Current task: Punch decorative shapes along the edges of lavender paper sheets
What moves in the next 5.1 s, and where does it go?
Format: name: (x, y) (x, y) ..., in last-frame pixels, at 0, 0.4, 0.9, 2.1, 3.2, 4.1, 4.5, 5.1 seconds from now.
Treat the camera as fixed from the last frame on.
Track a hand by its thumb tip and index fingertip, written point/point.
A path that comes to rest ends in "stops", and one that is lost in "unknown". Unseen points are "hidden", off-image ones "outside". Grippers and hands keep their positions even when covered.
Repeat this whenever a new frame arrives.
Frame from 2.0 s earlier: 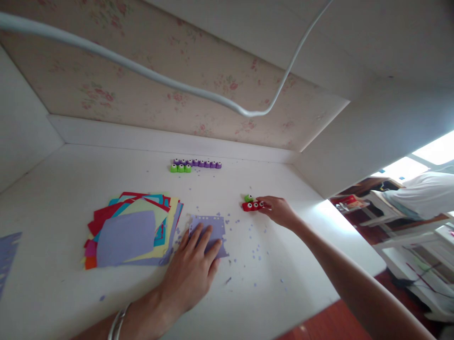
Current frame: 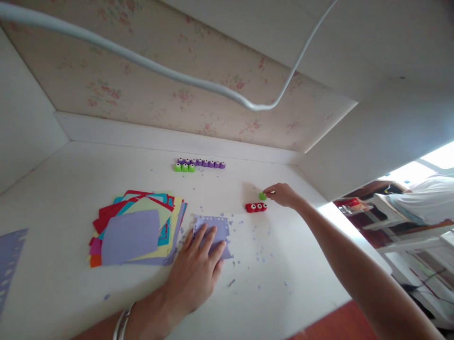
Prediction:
small lavender paper sheet: (214, 236) (214, 236) (214, 236) (214, 236) (214, 224) stops
green craft punch: (263, 196) (270, 206) (269, 205) hidden (266, 205) stops
green craft punch: (192, 167) (192, 167) (192, 167) (196, 174) (236, 217) (233, 219) stops
left hand: (219, 260)/(226, 243) (219, 260)/(226, 243) (219, 259)/(225, 244) (223, 260)/(222, 244) (205, 243)/(224, 233) (207, 245)/(223, 235) stops
right hand: (268, 194)/(262, 196) (275, 203)/(268, 204) (273, 204)/(266, 204) (199, 173)/(194, 174) (240, 221)/(237, 213) (238, 224)/(234, 216) stops

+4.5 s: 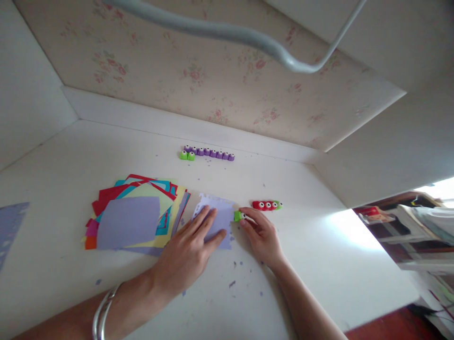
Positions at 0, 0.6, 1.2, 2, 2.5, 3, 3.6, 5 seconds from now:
green craft punch: (238, 216) (237, 216) (236, 216) (229, 222) (230, 220) (228, 220) (230, 220) (233, 220)
left hand: (207, 241)/(225, 232) (208, 242)/(225, 233) (213, 245)/(225, 234) (224, 256)/(226, 237) (224, 256)/(225, 238) (221, 249)/(223, 235) (215, 243)/(221, 235) (222, 250)/(225, 235)

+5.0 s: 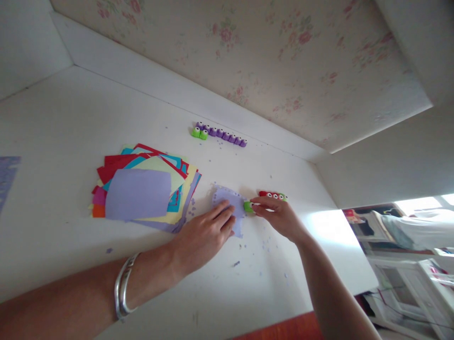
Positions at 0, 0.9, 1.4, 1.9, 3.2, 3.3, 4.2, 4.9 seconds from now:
green craft punch: (248, 207) (248, 208) (247, 208) (247, 207) (259, 215) (259, 215) (296, 203) (294, 200)
right hand: (254, 208)/(249, 205) (251, 207)/(247, 207) (249, 206)/(247, 205) (249, 206)/(248, 206) (263, 211)/(257, 212) (261, 211)/(256, 210) (299, 205)/(293, 197) (281, 182)/(272, 175)

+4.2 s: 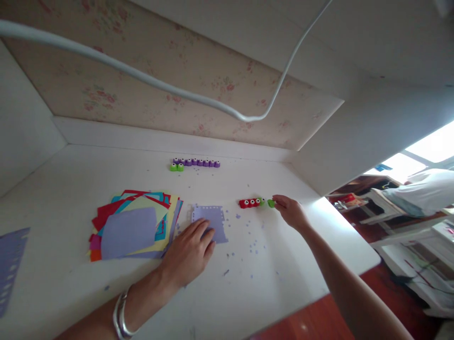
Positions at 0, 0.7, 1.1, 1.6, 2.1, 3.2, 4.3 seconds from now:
small lavender paper sheet: (209, 223) (209, 223) (209, 223) (209, 224) (207, 220) (210, 222) (204, 211)
green craft punch: (180, 167) (180, 167) (180, 167) (182, 167) (195, 173) (253, 213) (232, 219)
left hand: (213, 241)/(215, 231) (211, 241)/(215, 229) (208, 240)/(213, 234) (209, 240)/(213, 233) (210, 241)/(214, 228) (193, 216)/(194, 205) (199, 212)/(196, 205)
right hand: (275, 204)/(270, 199) (250, 189)/(243, 185) (190, 173)/(181, 166) (188, 169)/(179, 166) (198, 177)/(195, 173) (257, 205)/(251, 206) (235, 222)/(232, 217)

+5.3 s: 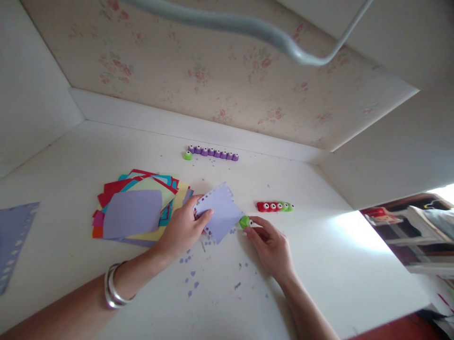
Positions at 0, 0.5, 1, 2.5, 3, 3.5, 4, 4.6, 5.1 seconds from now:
small lavender paper sheet: (219, 212) (218, 213) (218, 215) (215, 230) (215, 230) (215, 231) (216, 231) (218, 225) (218, 225)
green craft punch: (245, 222) (245, 221) (245, 221) (243, 224) (243, 223) (244, 224) (252, 225) (286, 229) (292, 224)
left hand: (211, 210)/(208, 202) (211, 210)/(208, 202) (213, 212)/(210, 202) (229, 262)/(232, 247) (229, 262)/(232, 249) (229, 263)/(233, 248) (229, 262)/(233, 248) (229, 258)/(230, 243) (227, 252)/(231, 241)
right hand: (248, 228)/(248, 219) (248, 228)/(248, 219) (248, 227)/(248, 220) (244, 220)/(243, 222) (243, 220)/(247, 224) (245, 220)/(242, 215) (257, 230)/(252, 219) (291, 232)/(283, 224) (297, 227)/(288, 217)

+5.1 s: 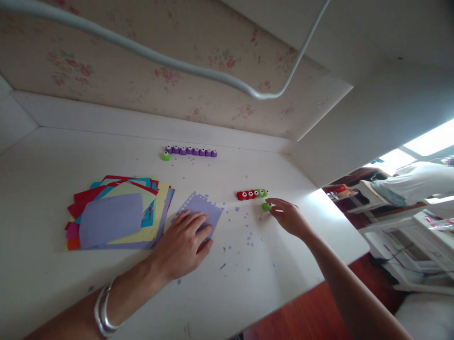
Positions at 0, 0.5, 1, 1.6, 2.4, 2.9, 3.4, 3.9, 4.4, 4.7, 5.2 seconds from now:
green craft punch: (267, 207) (271, 197) (269, 192) stops
green craft punch: (165, 156) (165, 156) (165, 156) (165, 156) (186, 165) (232, 205) (232, 207) (229, 209) stops
left hand: (211, 240)/(214, 230) (211, 239)/(214, 231) (211, 239)/(214, 230) (205, 238)/(215, 231) (210, 240)/(207, 229) (196, 234)/(214, 222) (192, 233)/(210, 220) (190, 230)/(206, 213) (191, 230)/(209, 214) stops
right hand: (271, 209)/(264, 202) (272, 199)/(272, 194) (272, 197)/(269, 187) (192, 169)/(184, 161) (187, 168)/(188, 164) (237, 202)/(233, 200) (233, 207)/(231, 200) (231, 214)/(226, 203) (228, 212)/(225, 201) stops

